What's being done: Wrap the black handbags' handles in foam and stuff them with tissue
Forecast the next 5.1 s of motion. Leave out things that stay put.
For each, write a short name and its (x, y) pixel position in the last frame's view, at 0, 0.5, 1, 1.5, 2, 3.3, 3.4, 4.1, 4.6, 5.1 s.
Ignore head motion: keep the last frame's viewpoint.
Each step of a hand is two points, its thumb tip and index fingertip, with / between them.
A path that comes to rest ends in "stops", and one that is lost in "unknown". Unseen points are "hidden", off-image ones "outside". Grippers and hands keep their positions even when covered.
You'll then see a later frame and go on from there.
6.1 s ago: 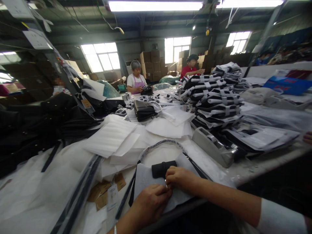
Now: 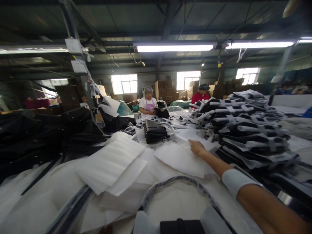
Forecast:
black handbag with wrapped handles: (180, 227) (180, 227) (180, 227) outside outside outside outside outside outside (159, 229)
long thin white foam strip: hidden hidden (179, 151) outside outside hidden hidden hidden hidden outside
right hand: (187, 145)/(188, 141) (196, 161)/(197, 155) (193, 168)/(192, 162) unknown

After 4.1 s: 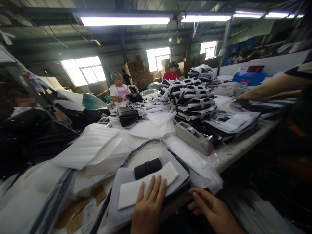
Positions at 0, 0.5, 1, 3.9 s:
black handbag with wrapped handles: (149, 181) (148, 180) (142, 178) (153, 181)
folded white foam pad: (148, 185) (146, 186) (135, 184) (143, 188)
left hand: (156, 195)/(166, 181) (154, 193)/(163, 180) (148, 192)/(147, 176) (153, 202)/(160, 189)
right hand: (192, 195)/(188, 194) (179, 208)/(176, 198) (167, 199)/(167, 192) (153, 152)/(156, 156)

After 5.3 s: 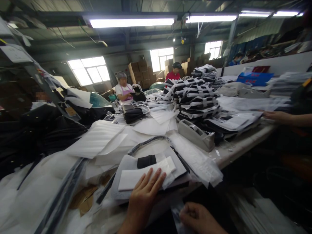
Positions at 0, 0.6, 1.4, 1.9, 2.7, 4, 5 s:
long thin white foam strip: (177, 215) (180, 217) (169, 195) (171, 201) (172, 192) (178, 212) (171, 202)
left hand: (162, 191)/(164, 175) (163, 191)/(166, 176) (162, 190)/(165, 175) (164, 192)/(165, 175) (161, 182)/(164, 172) (166, 196)/(169, 182) (162, 188)/(168, 180)
right hand: (178, 213)/(182, 220) (186, 196)/(177, 190) (176, 205)/(174, 206) (171, 181)/(165, 179) (172, 177)/(167, 175) (179, 208)/(171, 205) (181, 212)/(172, 210)

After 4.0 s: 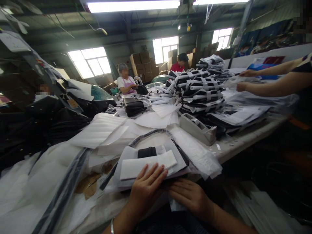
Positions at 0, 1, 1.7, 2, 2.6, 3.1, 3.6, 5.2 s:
long thin white foam strip: (175, 199) (169, 190) (167, 170) (164, 168) (165, 164) (165, 164) (166, 164) hidden
left hand: (165, 185)/(167, 172) (161, 177)/(167, 170) (161, 179)/(165, 171) (161, 178)/(166, 170) (164, 176)/(163, 171) (162, 171)/(163, 172) (163, 172)/(166, 170) unknown
right hand: (176, 196)/(169, 193) (178, 199)/(169, 197) (171, 169)/(166, 169) (168, 170)/(164, 170) (171, 165)/(165, 168) (166, 164)/(169, 167) (166, 163)/(167, 161) (210, 111)/(206, 115)

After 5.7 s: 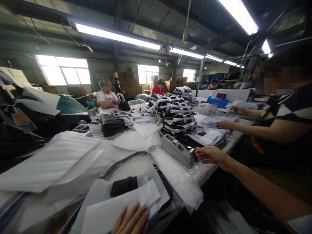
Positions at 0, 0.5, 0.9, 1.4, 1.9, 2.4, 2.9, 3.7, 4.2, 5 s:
long thin white foam strip: hidden (148, 200) (149, 201) (143, 206) (145, 208) (148, 209) (148, 202) (150, 201) (148, 203) (147, 205)
piece of clear tape: (194, 151) (198, 163) (174, 201) (145, 207) (143, 208) (147, 206) (147, 190) (145, 192) (144, 197) (144, 200)
right hand: (195, 148)/(195, 153) (197, 159)/(197, 164) (175, 210)/(178, 211) (153, 212)/(154, 211) (147, 215)/(149, 206) (149, 208)/(149, 188) (143, 172)/(146, 167) (141, 191)/(136, 171) (142, 194)/(136, 177) (140, 204)/(136, 181)

